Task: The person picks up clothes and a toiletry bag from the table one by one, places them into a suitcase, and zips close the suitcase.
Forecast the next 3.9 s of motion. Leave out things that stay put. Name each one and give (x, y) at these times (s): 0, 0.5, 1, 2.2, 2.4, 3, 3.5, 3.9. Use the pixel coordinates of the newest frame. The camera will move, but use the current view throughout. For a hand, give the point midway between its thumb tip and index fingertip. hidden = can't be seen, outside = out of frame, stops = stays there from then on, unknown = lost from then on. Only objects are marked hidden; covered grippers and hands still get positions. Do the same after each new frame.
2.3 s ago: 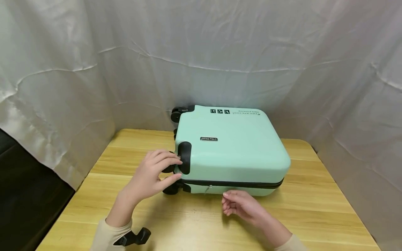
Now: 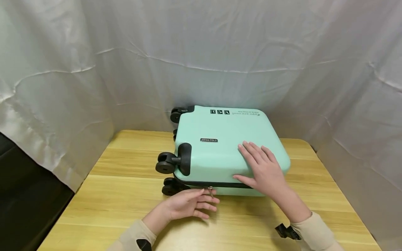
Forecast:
left hand: (212, 193) (208, 194) (198, 192) (177, 190) stops
right hand: (238, 162) (238, 162) (238, 162) (238, 162) (238, 162) (216, 162) (194, 164) (185, 164)

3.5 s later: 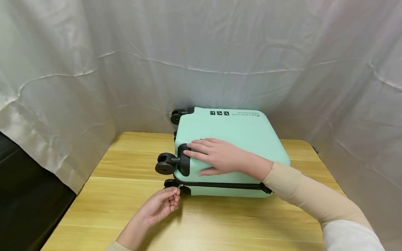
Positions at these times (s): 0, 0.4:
right hand: (193, 164) (184, 164)

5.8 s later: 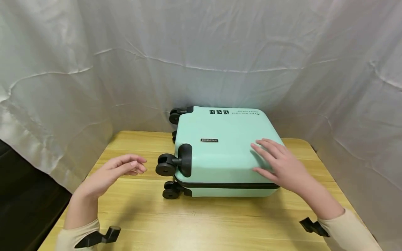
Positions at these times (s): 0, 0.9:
left hand: (142, 163) (181, 139)
right hand: (254, 157) (285, 160)

